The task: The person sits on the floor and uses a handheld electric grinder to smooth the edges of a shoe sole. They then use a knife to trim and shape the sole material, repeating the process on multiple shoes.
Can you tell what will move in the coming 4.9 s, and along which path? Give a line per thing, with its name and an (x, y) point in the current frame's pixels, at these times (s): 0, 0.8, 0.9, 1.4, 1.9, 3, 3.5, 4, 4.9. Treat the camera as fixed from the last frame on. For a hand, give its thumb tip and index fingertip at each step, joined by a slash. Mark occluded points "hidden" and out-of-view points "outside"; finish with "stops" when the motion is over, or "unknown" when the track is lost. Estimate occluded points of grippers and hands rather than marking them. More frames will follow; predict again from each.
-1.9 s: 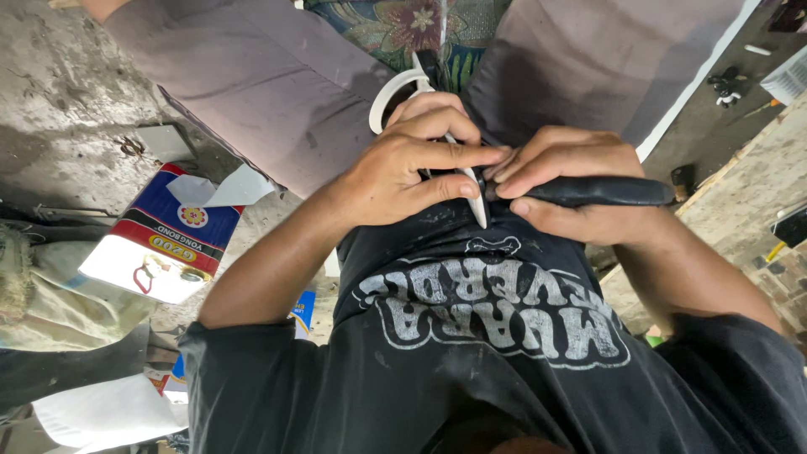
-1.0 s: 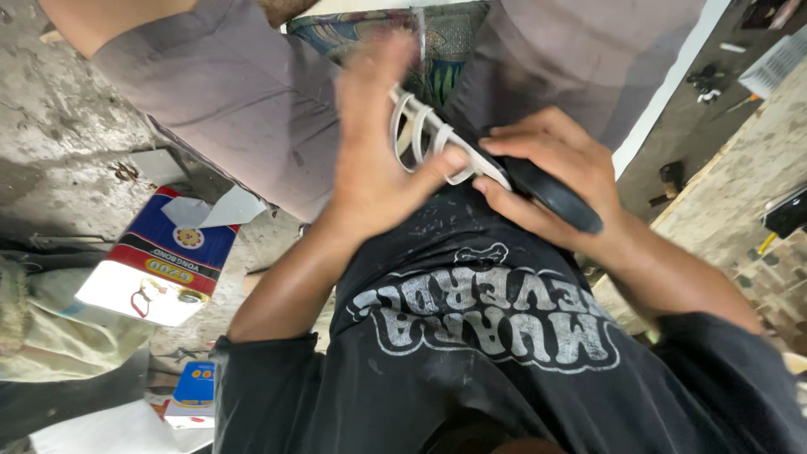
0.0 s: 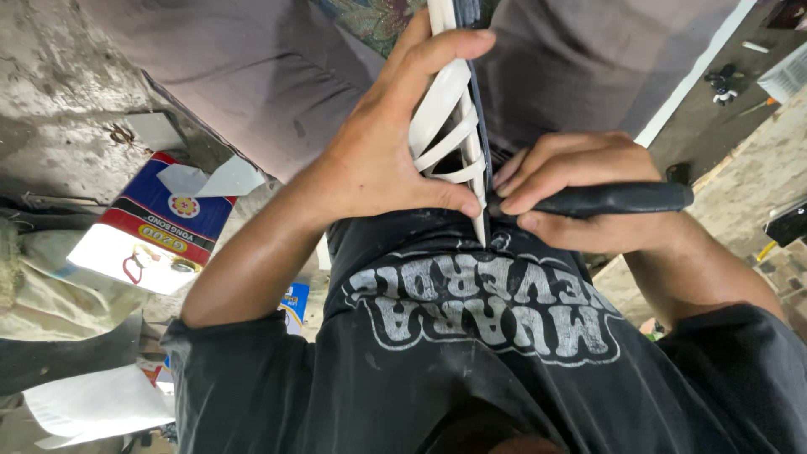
white strappy sandal with black sole: (456, 107) (481, 119) (481, 118) (493, 129) (486, 129) (497, 160) (502, 155) (508, 161) (564, 120)
black-handled hammer: (590, 199) (601, 205) (602, 198) (611, 202) (637, 191) (638, 199) (663, 185) (678, 164) (610, 184)
left hand: (475, 213)/(471, 52) (480, 213)/(500, 99) (488, 210)/(505, 104) (485, 206)/(520, 120) (467, 177)/outside (478, 201)/(481, 65) (484, 185)/(490, 55) (499, 177)/(505, 65) (540, 206)/(632, 12)
right hand: (522, 222)/(518, 207) (530, 218)/(532, 201) (532, 218)/(532, 201) (540, 223)/(538, 204) (556, 213)/(550, 194) (549, 227)/(542, 209) (563, 210)/(558, 191) (572, 192)/(567, 165) (609, 206)/(630, 118)

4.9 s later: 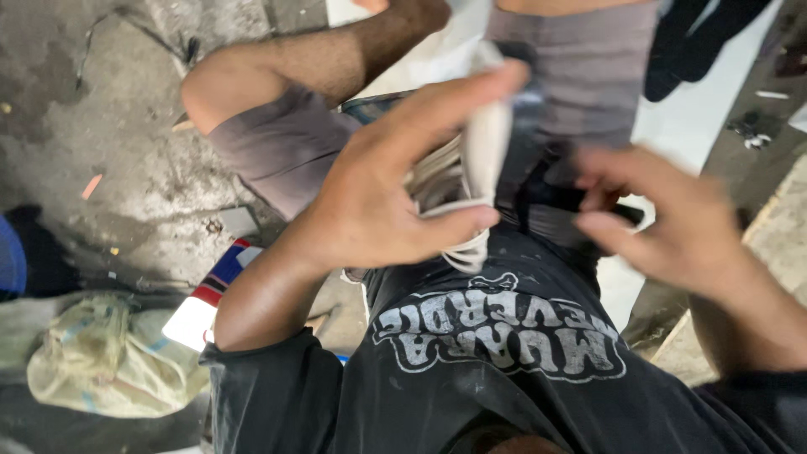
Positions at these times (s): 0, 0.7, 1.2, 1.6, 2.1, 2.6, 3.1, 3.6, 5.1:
white strappy sandal with black sole: (479, 158) (412, 65) (433, 131) (429, 148) (449, 220) outside outside outside hidden
left hand: (491, 225)/(502, 89) (356, 71)/(381, 29) (409, 135)/(420, 108) (384, 169)/(402, 130) (392, 170)/(420, 152) outside outside outside outside
right hand: (577, 230)/(570, 157) (472, 188)/(493, 127) (457, 183)/(455, 168) (463, 192)/(456, 185) (483, 263)/(470, 246) outside outside outside outside

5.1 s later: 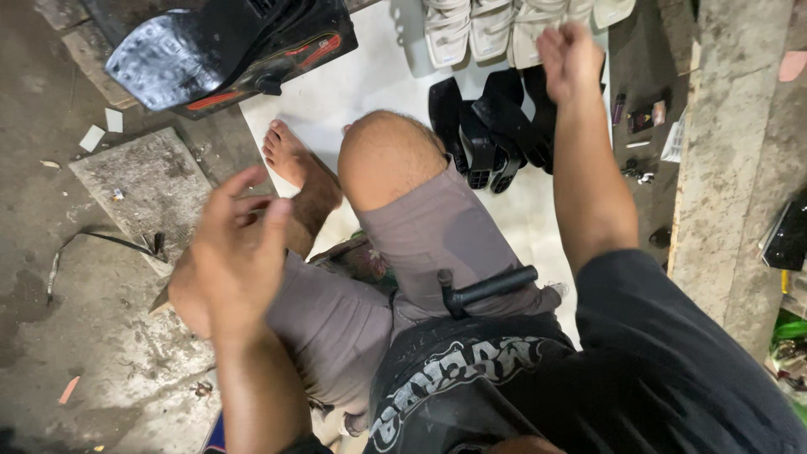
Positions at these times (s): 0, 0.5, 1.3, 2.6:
black-handled hammer: (485, 289) (458, 274) (473, 287) (473, 287)
black rubber shoe sole: (202, 48) (202, 48) outside (163, 5)
left hand: (291, 205)/(262, 176) (438, 294)/(411, 272) (135, 13)/outside (130, 70)/(73, 4)
right hand: (571, 18)/(556, 21) (488, 291)/(489, 275) (184, 18)/outside (204, 48)/outside

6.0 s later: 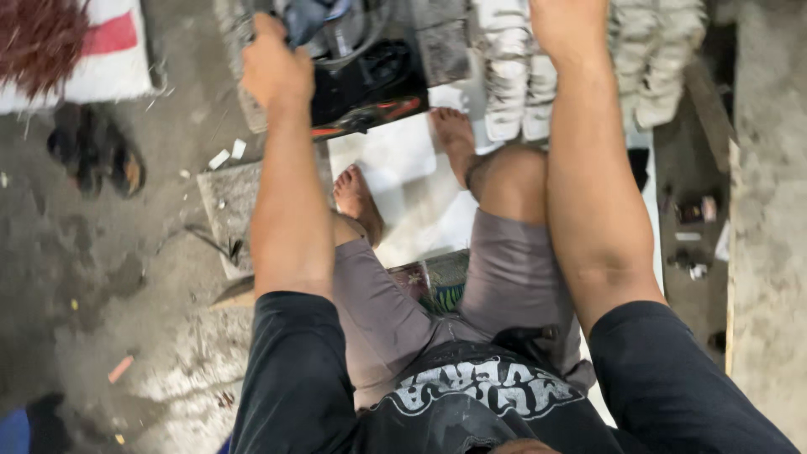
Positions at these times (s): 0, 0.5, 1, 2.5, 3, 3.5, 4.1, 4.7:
black rubber shoe sole: (303, 19) (419, 97) (505, 237) (568, 213) (568, 213) (568, 213) (568, 213) (519, 203)
white strappy sandal upper with tan underside: hidden hidden outside outside outside (354, 5) (431, 284) (415, 321)
left hand: (294, 53)/(274, 32) (415, 116)/(414, 118) (532, 235)/(527, 212) (439, 111)/(405, 67) (437, 108)/(403, 70) (292, 46)/(225, 25) (428, 237)/(416, 215) (382, 266)/(372, 240)

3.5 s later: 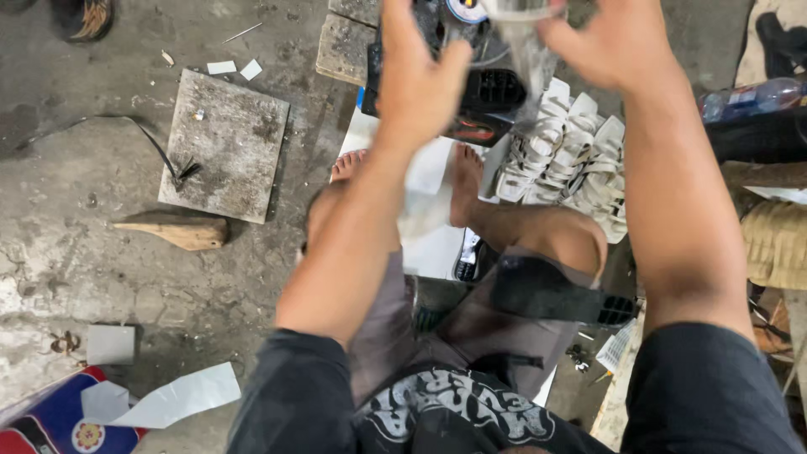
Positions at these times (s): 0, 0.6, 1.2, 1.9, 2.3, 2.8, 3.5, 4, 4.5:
black rubber shoe sole: (561, 294) (561, 294) (529, 258) (621, 373) (497, 339) (511, 317) (495, 322) (494, 321) (483, 327)
white strappy sandal upper with tan underside: (520, 25) (482, 316) (436, 338) (460, 302) (471, 301) (465, 304) (471, 317) (471, 319) (462, 304)
left hand: (474, 38)/outside (506, 276)/(494, 248) (433, 277)/(428, 246) (447, 272)/(443, 242) (451, 301)/(472, 254) (454, 318)/(448, 246) (460, 301)/(474, 267) (465, 307)/(482, 271) (495, 323)/(483, 268)
right hand: (551, 33)/(566, 16) (500, 310)/(508, 298) (547, 278)/(560, 262) (670, 363)/(654, 333) (530, 329)/(518, 303) (536, 311)/(522, 292) (514, 318)/(512, 287) (514, 319)/(513, 290) (504, 326)/(503, 294)

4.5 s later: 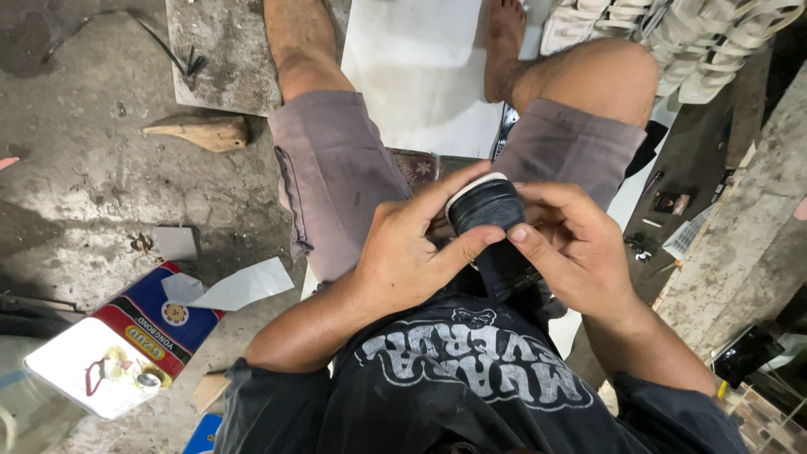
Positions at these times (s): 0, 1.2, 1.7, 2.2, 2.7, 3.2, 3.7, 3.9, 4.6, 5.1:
black rubber shoe sole: (494, 233) (529, 180) (509, 189) (506, 186) (507, 187) (502, 184) (493, 206) (487, 214) (482, 206) (505, 166)
white strappy sandal upper with tan underside: (460, 208) (494, 163) (480, 171) (477, 169) (483, 165) (467, 175) (469, 188) (461, 191) (479, 166) (480, 202)
left hand: (497, 235)/(486, 160) (451, 259)/(436, 189) (483, 234)/(451, 205) (476, 215)/(450, 201) (487, 199)/(474, 190) (484, 206)/(454, 165) (481, 210)/(466, 188) (484, 203)/(479, 164) (453, 178)/(457, 157) (384, 126)/(373, 111)
right hand: (518, 233)/(520, 192) (571, 162)/(572, 122) (549, 168)/(547, 146) (541, 160)/(550, 134) (537, 164)/(557, 132) (548, 159)/(555, 147) (527, 183)/(536, 166) (516, 195)/(528, 174) (521, 185)/(543, 147) (534, 218)/(565, 193)

